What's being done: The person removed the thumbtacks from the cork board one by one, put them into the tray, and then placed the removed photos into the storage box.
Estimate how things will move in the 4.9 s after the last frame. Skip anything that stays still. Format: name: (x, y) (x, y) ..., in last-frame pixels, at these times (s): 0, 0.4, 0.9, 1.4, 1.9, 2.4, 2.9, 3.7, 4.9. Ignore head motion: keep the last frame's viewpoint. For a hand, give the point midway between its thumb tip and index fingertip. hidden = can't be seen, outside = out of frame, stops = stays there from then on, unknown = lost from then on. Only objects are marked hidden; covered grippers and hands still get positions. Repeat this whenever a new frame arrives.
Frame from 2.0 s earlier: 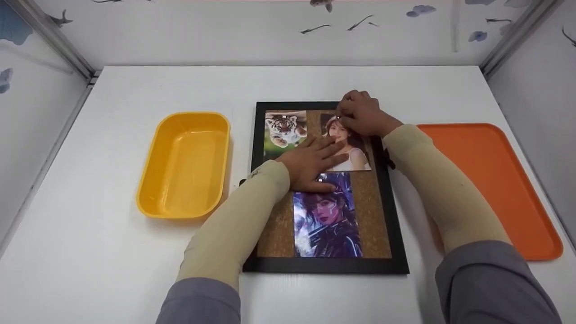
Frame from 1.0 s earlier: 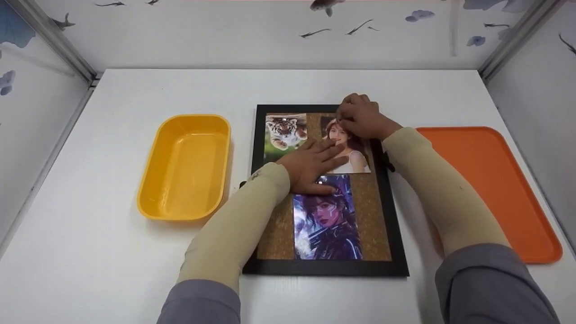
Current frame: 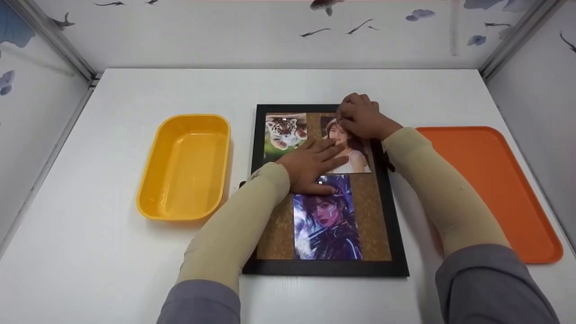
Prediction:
silver thumbtack: (338, 121) (338, 122) (339, 122) (339, 122) (341, 122) (343, 122) (348, 125) (373, 133) (442, 157)
right hand: (344, 123) (343, 124) (344, 125) (346, 125) (346, 125) (348, 126) (352, 131) (379, 139) (445, 165)

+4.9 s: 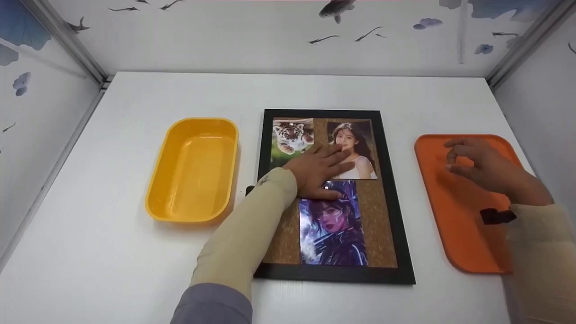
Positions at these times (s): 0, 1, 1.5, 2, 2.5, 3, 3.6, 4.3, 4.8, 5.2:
silver thumbtack: (449, 165) (458, 181) (455, 187) (455, 189) (456, 191) (457, 191) (457, 191) (457, 191) hidden hidden
right hand: (451, 173) (462, 188) (458, 193) (458, 194) (456, 195) (453, 195) (453, 194) (441, 170) (407, 156) (387, 146)

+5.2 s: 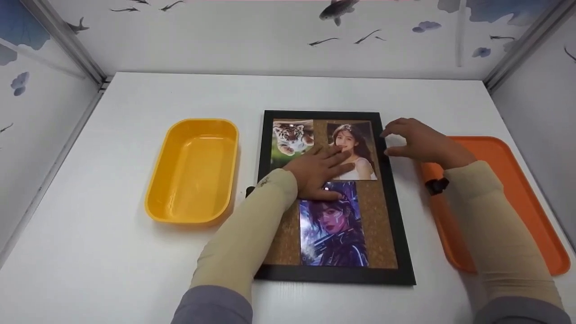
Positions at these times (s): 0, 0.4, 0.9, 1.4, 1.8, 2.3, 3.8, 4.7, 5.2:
right hand: (387, 148) (381, 139) (377, 140) stops

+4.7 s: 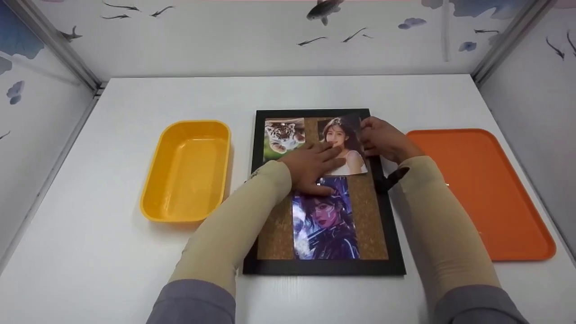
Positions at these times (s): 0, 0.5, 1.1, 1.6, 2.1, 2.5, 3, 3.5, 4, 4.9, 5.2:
photo of woman in white top: (342, 146) (342, 144) (342, 143) (342, 143) (342, 142) (342, 143) (343, 144) (345, 145) (346, 144) (329, 145) (327, 142)
left hand: (345, 176) (342, 174) (316, 162) (232, 159) (182, 180) (173, 183) (174, 189) (172, 188) unknown

